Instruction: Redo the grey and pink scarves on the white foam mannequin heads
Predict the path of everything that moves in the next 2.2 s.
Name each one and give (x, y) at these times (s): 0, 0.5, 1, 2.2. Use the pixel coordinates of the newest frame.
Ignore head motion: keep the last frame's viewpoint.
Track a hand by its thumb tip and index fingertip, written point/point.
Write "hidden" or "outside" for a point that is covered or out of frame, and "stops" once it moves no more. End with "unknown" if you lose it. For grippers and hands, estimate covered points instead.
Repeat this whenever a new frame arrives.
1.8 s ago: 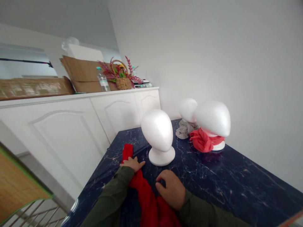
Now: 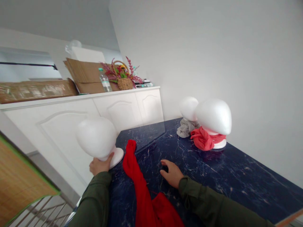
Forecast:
white foam mannequin head: (214, 120) (214, 120) (215, 119) (210, 115)
pink scarf: (203, 139) (203, 139) (203, 139) (197, 135)
left hand: (114, 153)/(100, 160) (116, 156)/(100, 157) (153, 170)/(149, 156) (159, 185)/(159, 170)
right hand: (163, 171)/(161, 161) (162, 171)/(161, 163) (215, 144)/(221, 142) (222, 140)/(216, 140)

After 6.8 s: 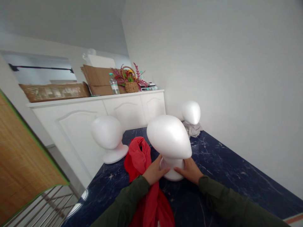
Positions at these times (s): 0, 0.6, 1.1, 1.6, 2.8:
white foam mannequin head: (170, 143) (119, 149) (86, 163) stops
left hand: (169, 168)/(165, 153) (136, 175)/(135, 167) (106, 181)/(90, 180) unknown
right hand: (176, 169)/(179, 155) (177, 172)/(177, 157) (176, 179)/(176, 165) (176, 179)/(176, 165) unknown

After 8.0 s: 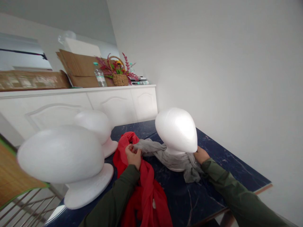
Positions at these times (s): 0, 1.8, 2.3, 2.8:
grey scarf: (170, 158) (205, 204) (161, 187) hidden
left hand: (139, 148)/(131, 144) (180, 193)/(188, 173) (149, 150)/(153, 147) unknown
right hand: (192, 149)/(190, 148) (238, 194)/outside unknown

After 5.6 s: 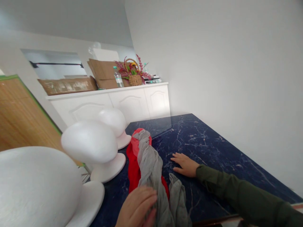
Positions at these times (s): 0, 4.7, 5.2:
white foam mannequin head: (40, 192) (182, 129) (178, 127)
grey scarf: (152, 173) hidden (156, 180)
right hand: (174, 171)/(171, 160) (193, 147)/(195, 147) (155, 160)/(159, 156)

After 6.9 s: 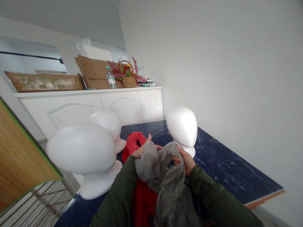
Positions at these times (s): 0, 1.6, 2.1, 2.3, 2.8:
grey scarf: (167, 177) (180, 148) (196, 81) (201, 131) (174, 150)
left hand: (156, 140)/(162, 150) (113, 121)/(119, 118) (156, 106)/(155, 105) (157, 117)/(158, 118) (170, 146)/(175, 144)
right hand: (176, 146)/(174, 154) (238, 134)/(236, 148) (208, 74)/(205, 78) unknown

